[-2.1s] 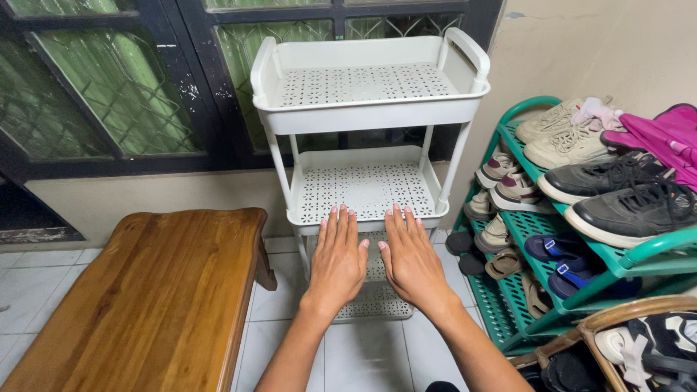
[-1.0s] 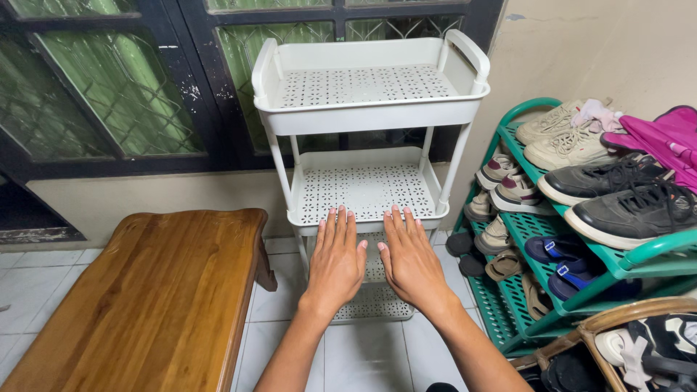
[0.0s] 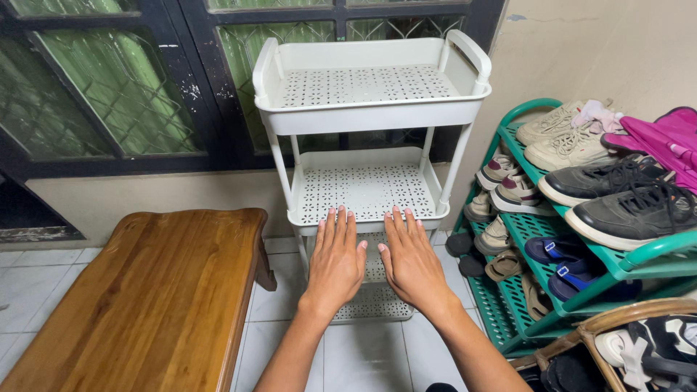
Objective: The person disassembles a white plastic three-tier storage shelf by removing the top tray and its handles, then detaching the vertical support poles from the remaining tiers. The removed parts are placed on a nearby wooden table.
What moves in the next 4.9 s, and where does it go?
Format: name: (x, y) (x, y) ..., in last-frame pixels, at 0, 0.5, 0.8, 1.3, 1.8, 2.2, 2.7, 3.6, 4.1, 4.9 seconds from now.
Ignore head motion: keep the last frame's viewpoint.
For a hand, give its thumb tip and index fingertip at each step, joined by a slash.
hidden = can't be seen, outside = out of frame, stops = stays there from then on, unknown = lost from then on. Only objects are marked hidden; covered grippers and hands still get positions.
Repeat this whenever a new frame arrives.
left hand: (364, 244)/(348, 214) (363, 244)/(349, 216) (363, 241)/(350, 215) (276, 147)/(260, 140) (293, 134)/(271, 125) (275, 137)/(273, 125) (272, 132)/(276, 125) (266, 129)/(279, 128) (252, 81)/(258, 87) (263, 87)/(272, 88)
right hand: (381, 247)/(389, 215) (383, 247)/(390, 215) (383, 245)/(389, 215) (454, 141)/(460, 146) (413, 135)/(444, 87) (419, 128)/(430, 96) (398, 132)/(406, 96) (419, 130)/(407, 95) (354, 133)/(355, 94) (309, 122)/(289, 105)

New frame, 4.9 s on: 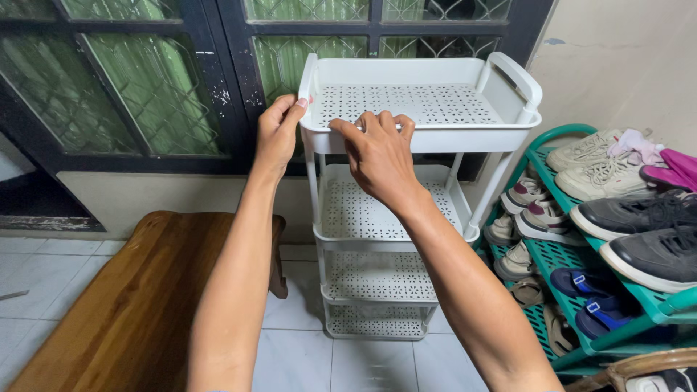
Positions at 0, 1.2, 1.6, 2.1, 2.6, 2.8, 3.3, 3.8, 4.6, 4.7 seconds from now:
left hand: (304, 102)/(312, 102) (317, 47)/(318, 61) (319, 56)/(317, 60) (311, 53)/(310, 52) (309, 59)/(315, 51) (307, 49)/(314, 53) (311, 45)/(320, 53) (312, 47)/(313, 59) (307, 54)/(308, 59) (300, 62)/(306, 54)

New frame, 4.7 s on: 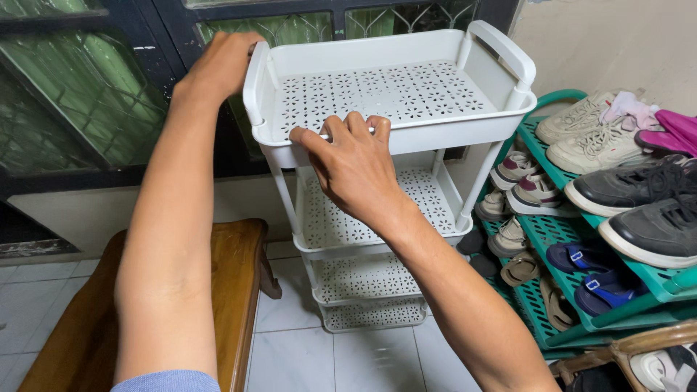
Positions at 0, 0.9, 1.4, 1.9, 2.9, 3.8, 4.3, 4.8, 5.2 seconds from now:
white perforated plastic tray: (381, 95) (383, 97) (378, 105) (380, 104) (380, 104) (379, 95) (376, 108) stops
left hand: (255, 59)/(262, 48) (272, 46)/(268, 54) (275, 39)/(244, 36) (462, 144)/(443, 126) (488, 126)/(513, 100) (492, 122)/(511, 96) (465, 37)/(476, 23) (483, 38)/(488, 33) (487, 41)/(489, 39)
right hand: (316, 152)/(295, 135) (319, 156)/(297, 141) (370, 150)/(371, 124) (532, 88)/(538, 86) (530, 81)/(518, 82) (482, 35)/(470, 28) (482, 36)/(470, 29) (478, 45)/(466, 36) (479, 44)/(469, 34)

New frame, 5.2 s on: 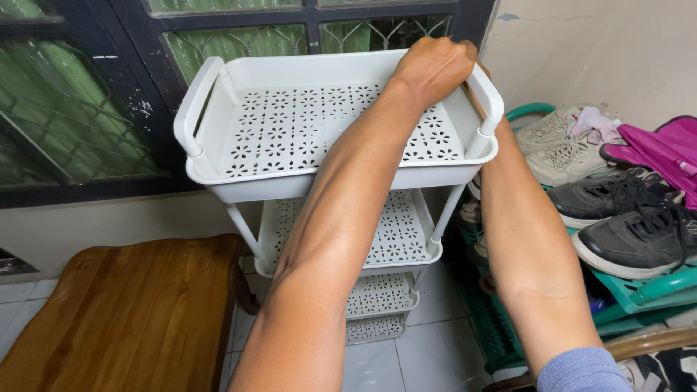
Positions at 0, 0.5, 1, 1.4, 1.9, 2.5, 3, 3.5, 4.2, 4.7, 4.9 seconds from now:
white perforated plastic tray: (340, 124) (340, 123) (340, 114) (341, 120) (338, 116) (350, 118) (356, 119) (359, 116) (370, 106) (357, 119) (353, 116)
white plastic handle: (195, 97) (195, 97) (195, 97) (195, 97) (195, 97) (203, 105) (219, 111) (227, 107) (233, 31) (299, 83) (358, 92)
left hand: (453, 63)/(455, 60) (456, 63)/(458, 63) (450, 55)/(454, 49) (284, 41)/(261, 23) (210, 73)/(219, 72) (214, 81)/(227, 68) (217, 99)/(233, 96) (220, 87)/(241, 89) (228, 92)/(249, 91) (221, 91)/(245, 87) (211, 87)/(227, 84)
right hand: (446, 65)/(435, 54) (448, 62)/(439, 49) (451, 60)/(441, 47) (483, 49)/(474, 40) (266, 178)/(294, 165) (198, 65)/(231, 101) (196, 69)/(219, 97) (208, 71)/(219, 92) (208, 21)/(225, 36) (257, 31)/(288, 65) (320, 34)/(326, 63)

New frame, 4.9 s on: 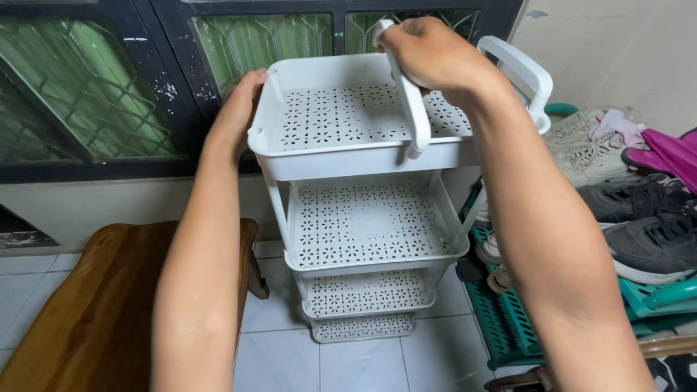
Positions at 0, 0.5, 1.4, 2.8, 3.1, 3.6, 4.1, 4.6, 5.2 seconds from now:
white perforated plastic tray: (387, 112) (387, 111) (387, 111) (376, 113) (373, 116) (372, 115) (372, 115) (380, 113) (387, 114)
white plastic handle: (406, 85) (513, 87) (413, 78) (359, 125) stops
white plastic handle: (518, 60) (518, 60) (518, 60) (517, 65) (514, 71) (514, 71) (515, 73) (483, 28) (467, 117)
left hand: (259, 76)/(271, 75) (424, 32)/(420, 38) (399, 14)/(393, 26) (471, 54)/(480, 40) (471, 59)/(473, 43) (474, 63)/(471, 47) (471, 55)/(475, 47) (444, 17)/(449, 5) (357, 61)/(341, 30)
right hand: (379, 27)/(378, 56) (477, 40)/(464, 60) (547, 53)/(533, 66) (482, 69)/(471, 80) (483, 69)/(471, 80) (483, 67)/(470, 81) (485, 63)/(470, 78) (485, 53)/(469, 70) (495, 82)/(493, 97)

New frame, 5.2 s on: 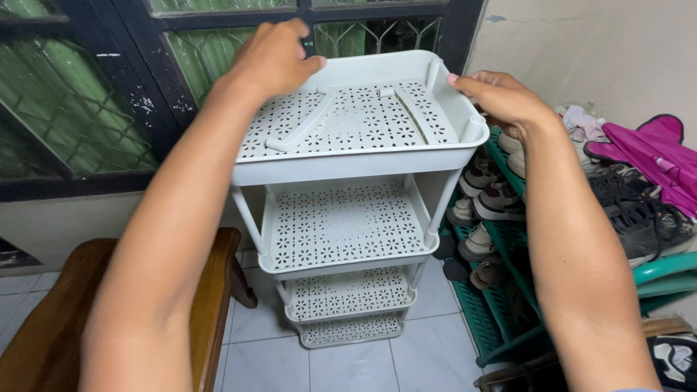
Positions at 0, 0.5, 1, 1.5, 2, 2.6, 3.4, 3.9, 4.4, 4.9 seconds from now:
white perforated plastic tray: (346, 118) (348, 121) (344, 118) (347, 114) (347, 120) (345, 125) (344, 123) (346, 109) (356, 122) (359, 214)
left hand: (317, 66)/(300, 36) (227, 122)/(227, 128) (217, 121)/(225, 120) (194, 154)/(209, 126) (233, 179)/(244, 181) (188, 163)/(230, 143) (191, 147)/(229, 139) (185, 144)/(218, 126) (194, 158)/(220, 136) (188, 300)/(203, 233)
right hand: (452, 81)/(454, 96) (460, 97)/(459, 109) (463, 100)/(460, 116) (471, 96)/(466, 109) (469, 98)/(461, 110) (467, 97)/(458, 106) (465, 164)/(475, 132) (472, 156)/(469, 131) (541, 148)/(502, 116) (534, 266)/(514, 223)

